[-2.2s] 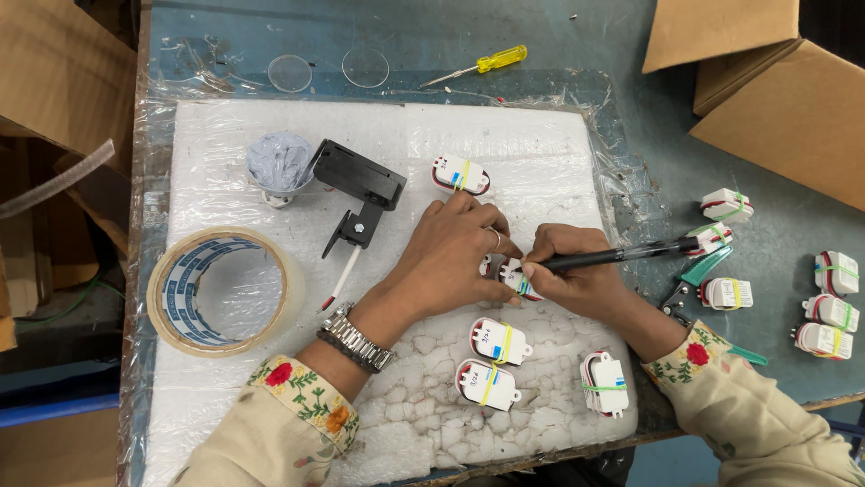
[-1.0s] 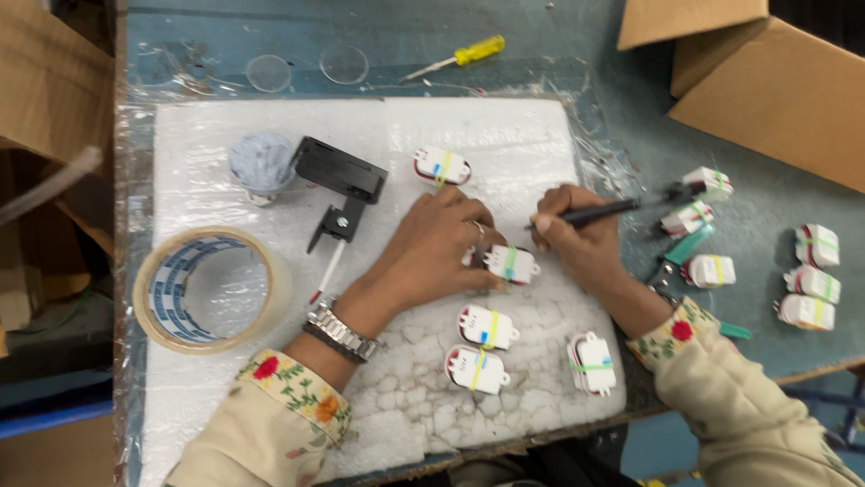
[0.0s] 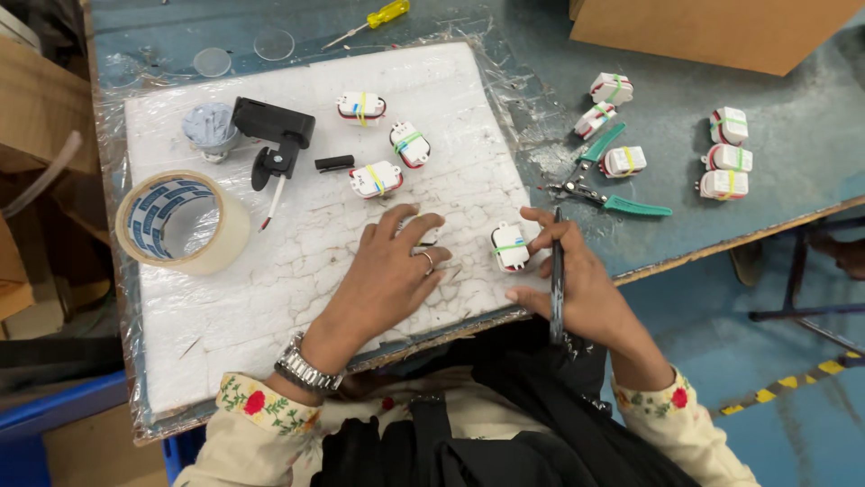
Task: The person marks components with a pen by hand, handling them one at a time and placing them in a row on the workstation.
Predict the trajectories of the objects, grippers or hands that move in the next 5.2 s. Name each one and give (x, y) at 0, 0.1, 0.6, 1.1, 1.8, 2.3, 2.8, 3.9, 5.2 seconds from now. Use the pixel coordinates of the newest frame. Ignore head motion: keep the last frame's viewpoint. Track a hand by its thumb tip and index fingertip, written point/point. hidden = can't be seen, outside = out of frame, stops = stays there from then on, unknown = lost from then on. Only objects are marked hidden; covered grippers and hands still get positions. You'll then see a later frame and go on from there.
black marker pen: (557, 275) (561, 277) (538, 277) (574, 253) (577, 244) (568, 248) (544, 249) (568, 247) (554, 264)
white module with yellow band: (424, 233) (413, 228) (354, 202) stops
white module with green band: (510, 246) (510, 246) (486, 257) (466, 251) (462, 236) (460, 229) (482, 215) (465, 260) (464, 264)
left hand: (438, 276)/(440, 256) (428, 265)/(429, 250) (475, 285)/(493, 221) (463, 275)/(471, 242) (457, 262)/(470, 213) (459, 254)/(459, 220) (479, 266)/(471, 222) (459, 281)/(474, 246) (467, 287)/(475, 251)
right hand: (511, 294)/(540, 246) (522, 291)/(543, 248) (499, 285)/(525, 249) (540, 232)/(536, 209) (536, 232)/(521, 220) (539, 209)/(535, 201) (488, 253)/(521, 209) (532, 243)/(507, 237) (480, 269)/(489, 265)

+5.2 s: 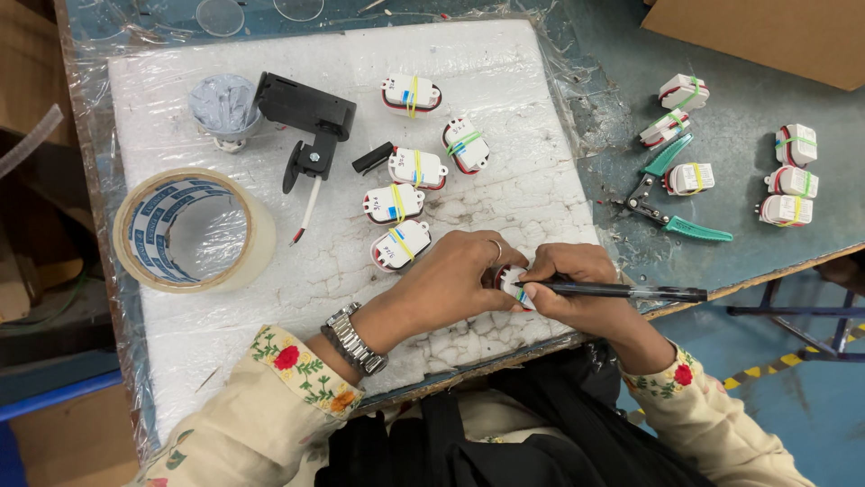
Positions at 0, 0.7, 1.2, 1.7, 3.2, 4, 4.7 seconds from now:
black marker pen: (611, 289) (607, 288) (610, 288) (597, 286) (602, 281) (602, 281) (621, 268)
white module with green band: (516, 285) (514, 286) (513, 286) (495, 292) (504, 286) stops
right hand: (525, 287)/(533, 282) (523, 286)/(535, 284) (526, 285)/(535, 286) (518, 287)/(526, 283) (519, 282)/(524, 280) (522, 275)/(526, 273) (543, 260)/(543, 263)

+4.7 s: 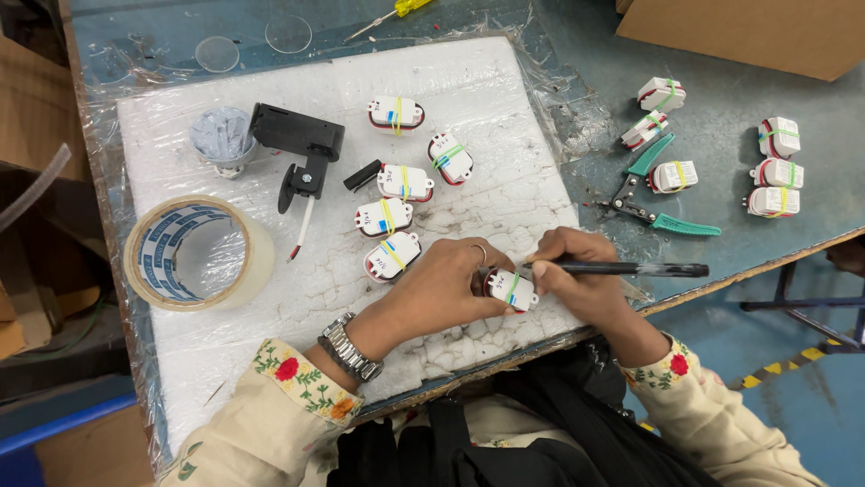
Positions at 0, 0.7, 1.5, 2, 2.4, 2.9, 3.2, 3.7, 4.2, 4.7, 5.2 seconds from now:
black marker pen: (615, 268) (708, 196) (586, 260) (562, 293) (569, 293) (567, 293) (610, 309) (599, 322) (610, 330) (638, 299) (557, 324)
white module with green band: (511, 288) (438, 214) (432, 210) stops
white module with green band: (662, 95) (662, 95) (593, 202) (544, 277) (548, 273) (549, 275) (554, 282) (571, 292) (559, 304) (575, 281) (519, 300)
white module with green band: (645, 130) (645, 130) (569, 241) (529, 245) (516, 240) (516, 237) (515, 240) (514, 245) (515, 258) (516, 266) (522, 264)
left hand: (507, 311)/(509, 271) (456, 219)/(483, 183) (514, 284)/(530, 217) (497, 286)/(532, 215) (498, 271)/(507, 215) (502, 270)/(520, 214) (504, 265)/(515, 216) (501, 267)/(511, 223) (504, 282)/(513, 235) (502, 287)/(515, 244) (501, 319)/(518, 239)
right hand: (538, 263)/(539, 266) (663, 144)/(668, 135) (564, 264)/(577, 217) (527, 310)/(567, 271) (531, 306)/(573, 270) (529, 311)/(569, 273) (565, 324)/(602, 285) (558, 317)/(593, 295) (577, 325)/(605, 298) (598, 276)/(607, 263) (520, 312)/(558, 298)

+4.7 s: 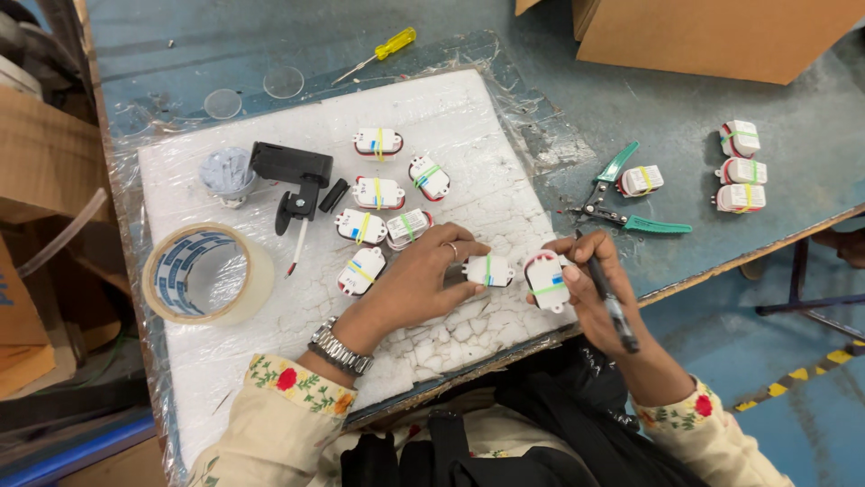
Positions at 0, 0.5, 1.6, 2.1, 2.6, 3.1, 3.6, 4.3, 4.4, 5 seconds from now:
black marker pen: (605, 291) (535, 322) (642, 196) (653, 230) (560, 208) (513, 236) (534, 253) (710, 162) (809, 114) (693, 204)
white module with green band: (547, 280) (497, 303) (489, 297) stops
white module with yellow band: (641, 180) (641, 180) (629, 179) (590, 214) (520, 210) (493, 230) (501, 229) (491, 232) stops
white module with green band: (739, 138) (739, 138) (739, 138) (739, 138) (739, 138) (739, 138) (739, 138) (739, 138) (739, 138) (648, 172)
left hand: (478, 291)/(486, 250) (479, 321)/(489, 246) (486, 318)/(484, 245) (496, 325)/(489, 247) (499, 327)/(488, 243) (500, 327)/(488, 244) (490, 326)/(487, 246) (498, 320)/(493, 235) (501, 319)/(492, 233) (502, 314)/(490, 236)
right hand: (566, 272)/(574, 260) (500, 315)/(533, 298) (644, 199)/(646, 179) (612, 228)/(622, 200) (530, 212)/(547, 181) (501, 214)/(522, 209) (508, 247)/(535, 231) (712, 137)/(716, 130) (787, 111)/(805, 101) (650, 199)/(705, 171)

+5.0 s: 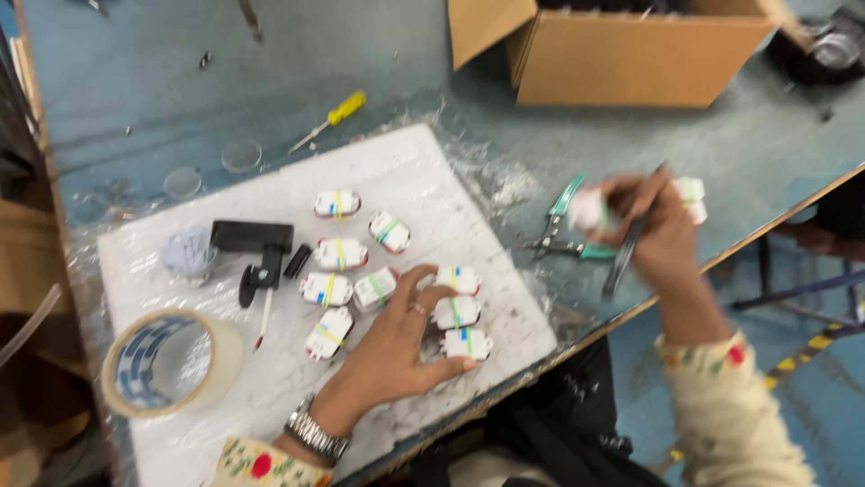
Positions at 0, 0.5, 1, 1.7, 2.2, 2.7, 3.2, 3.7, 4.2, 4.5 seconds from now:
black marker pen: (632, 237) (593, 295) (488, 248) (536, 237) (669, 191) (634, 325) (617, 334) (599, 326) (592, 319) (601, 313)
white module with green band: (589, 210) (534, 281) (464, 239) (454, 251) stops
white module with green band: (687, 189) (687, 189) (687, 189) (687, 189) (672, 183) (605, 280) (559, 331) (546, 342) (482, 331) (469, 363)
white module with yellow band: (692, 212) (692, 212) (692, 212) (692, 212) (649, 254) (606, 296) (566, 367) (554, 367) (555, 358) (554, 347)
left hand: (471, 367)/(451, 290) (470, 377)/(451, 298) (463, 384)/(450, 304) (461, 376)/(446, 296) (469, 375)/(453, 293) (470, 376)/(447, 294) (522, 413)/(493, 335) (550, 377)/(526, 328) (480, 352)/(445, 314) (471, 385)/(439, 345)
right hand: (594, 235)/(637, 206) (554, 290)/(574, 264) (469, 222)/(487, 217) (530, 209)/(542, 198) (655, 181)/(685, 171) (596, 315)/(640, 289) (601, 310)/(550, 304) (570, 305)/(521, 311) (581, 291)/(540, 318) (587, 283)/(553, 309)

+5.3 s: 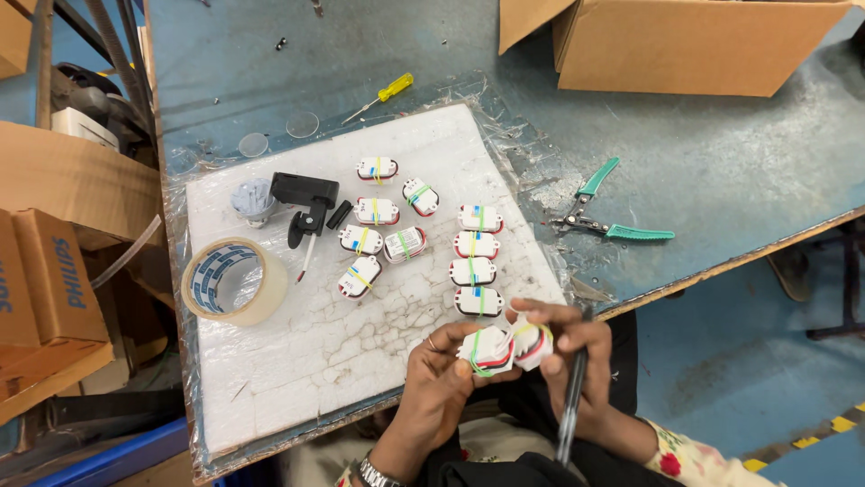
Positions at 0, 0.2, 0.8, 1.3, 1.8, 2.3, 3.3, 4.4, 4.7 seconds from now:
black marker pen: (574, 386) (559, 377) (573, 255) (652, 267) (562, 244) (519, 226) (520, 202) (569, 315) (575, 254)
white module with green band: (478, 302) (478, 302) (478, 302) (478, 302) (478, 302) (478, 302) (478, 302) (468, 287) (466, 284)
white module with green band: (473, 271) (473, 271) (473, 271) (473, 271) (473, 271) (473, 271) (466, 260) stops
white module with green band: (480, 218) (480, 218) (480, 218) (480, 218) (480, 218) (484, 215) (469, 210) (491, 286) (483, 285)
white module with green band: (485, 349) (460, 345) (522, 329) (502, 263) stops
white module with yellow band: (531, 342) (526, 338) (510, 227) stops
left hand: (463, 360)/(484, 331) (437, 357)/(458, 328) (521, 353)/(511, 312) (505, 310)/(493, 235) (476, 320)/(457, 233) (474, 315)/(469, 255) (468, 314)/(463, 255) (474, 319)/(469, 249) (479, 325)/(492, 275)
right hand: (544, 362)/(560, 342) (521, 360)/(560, 343) (553, 230)/(560, 219) (624, 240)/(590, 231) (506, 245)/(504, 234) (482, 215)/(472, 203) (493, 211)/(484, 189) (531, 308)/(544, 301) (534, 242)/(546, 224)

